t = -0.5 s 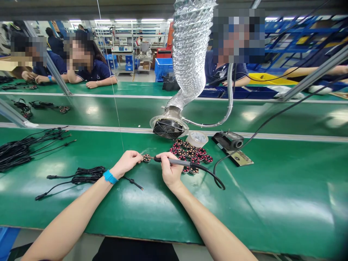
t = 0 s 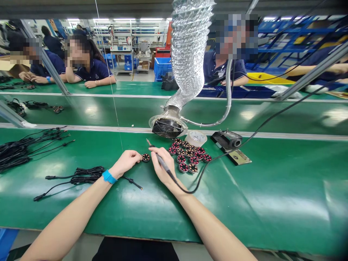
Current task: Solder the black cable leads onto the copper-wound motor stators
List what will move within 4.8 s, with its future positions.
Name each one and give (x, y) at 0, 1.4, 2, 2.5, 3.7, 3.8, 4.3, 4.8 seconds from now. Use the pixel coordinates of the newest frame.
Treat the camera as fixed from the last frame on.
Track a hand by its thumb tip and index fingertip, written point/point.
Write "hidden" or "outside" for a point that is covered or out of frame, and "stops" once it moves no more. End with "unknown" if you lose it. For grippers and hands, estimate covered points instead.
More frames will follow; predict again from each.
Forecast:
soldering iron: (162, 162) (154, 159) (151, 159) (150, 161) (188, 179) (194, 184) (177, 179) (156, 168)
copper-wound motor stator: (146, 157) (147, 158) (145, 158) (145, 157) (136, 142) stops
red copper-wound motor stator: hidden hidden hidden hidden hidden (184, 169) (165, 171) (150, 168)
left hand: (143, 157)/(142, 162) (145, 157)/(140, 160) (144, 159)/(143, 161) (144, 158)/(141, 162) (139, 163)/(136, 165) (138, 174)/(136, 176) (146, 173)/(139, 180) (150, 164)/(146, 170)
right hand: (153, 153)/(148, 150) (146, 161)/(145, 149) (147, 159)/(141, 149) (145, 159)/(140, 152) (183, 168)/(176, 159) (191, 174)/(184, 165) (170, 177)/(165, 167) (145, 173)/(148, 159)

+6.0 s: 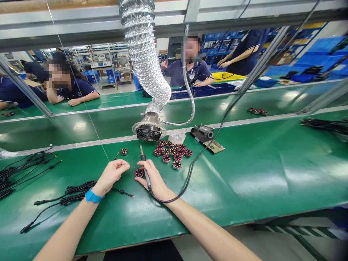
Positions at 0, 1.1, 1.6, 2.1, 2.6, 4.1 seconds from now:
thin solder wire: (83, 98) (79, 103) (110, 104) (89, 106) (86, 107) (89, 108)
left hand: (132, 165)/(130, 168) (131, 167)/(133, 166) (135, 172)/(134, 176) (134, 165)/(134, 168) (127, 162)/(128, 173) (134, 170)/(132, 174)
right hand: (137, 179)/(137, 165) (137, 179)/(137, 164) (138, 178)/(137, 165) (138, 178)/(136, 165) (138, 178)/(136, 165) (133, 167)/(134, 159)

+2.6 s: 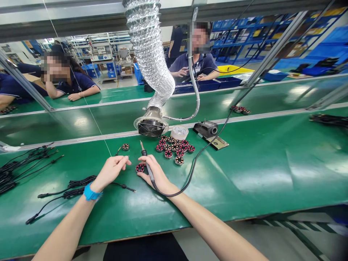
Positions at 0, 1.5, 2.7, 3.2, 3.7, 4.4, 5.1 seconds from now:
soldering iron: (148, 167) (147, 160) (145, 165) (158, 158) (159, 164) stops
left hand: (129, 157)/(130, 168) (135, 165)/(134, 169) stops
right hand: (139, 173)/(138, 160) (135, 163)/(136, 154) (138, 165)/(133, 159) (149, 154)/(145, 149) (149, 160)/(144, 163) stops

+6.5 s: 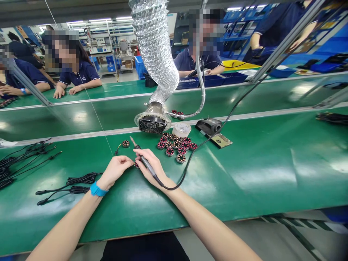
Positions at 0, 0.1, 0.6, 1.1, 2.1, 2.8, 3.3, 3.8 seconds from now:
soldering iron: (145, 162) (144, 161) (142, 163) (159, 162) (160, 168) (164, 166) (148, 163) (142, 164)
right hand: (139, 161)/(133, 151) (138, 162)/(132, 151) (138, 163)/(130, 154) (148, 156)/(144, 155) (148, 163)/(144, 168) (151, 160)/(146, 163) (141, 160)/(136, 152) (138, 164)/(131, 153)

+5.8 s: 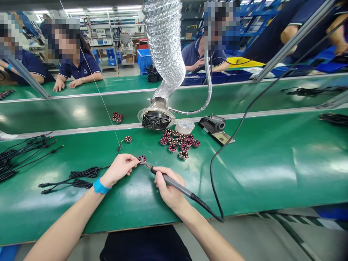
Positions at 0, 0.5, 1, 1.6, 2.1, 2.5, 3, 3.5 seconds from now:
soldering iron: (173, 182) (150, 163) (151, 160) (171, 171) (169, 171) (173, 170) (172, 167) (171, 167)
right hand: (158, 171)/(153, 170) (143, 163)/(138, 150) (142, 162)/(142, 146) (157, 161)/(152, 166) (154, 161)/(149, 167) (158, 160)/(152, 164) (159, 158)/(153, 161) (159, 157)/(152, 160)

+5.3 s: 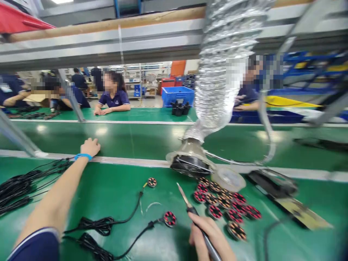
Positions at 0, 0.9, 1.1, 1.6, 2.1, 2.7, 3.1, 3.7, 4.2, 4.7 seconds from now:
soldering iron: (201, 231) outside outside (183, 233) (194, 233) (194, 232) (194, 234) (194, 234) (194, 235) (196, 236)
red copper-wound motor stator: (170, 219) (170, 219) (170, 219) (169, 220) (176, 225) (175, 227) (174, 229) (175, 228) (174, 232) (175, 228)
bundled black cable: (95, 248) (95, 248) (95, 248) (88, 249) (89, 246) stops
small bunch of motor stators: (92, 147) (225, 221) (236, 247) stops
left hand: (97, 144)/(96, 143) (235, 259)/(234, 240) (190, 222)/(186, 208) (168, 227)/(166, 226) (172, 228)/(163, 236) (174, 230)/(165, 232) (175, 230)/(167, 231) (172, 224)/(164, 230) (171, 223)/(163, 230) (171, 224)/(165, 228)
right hand: (192, 227)/(186, 215) outside outside/(267, 260) (172, 232)/(167, 210) (177, 233)/(175, 210) (178, 235)/(176, 210) (177, 236)/(176, 211) (178, 236)/(176, 211) (176, 239)/(176, 213) (178, 236)/(178, 212)

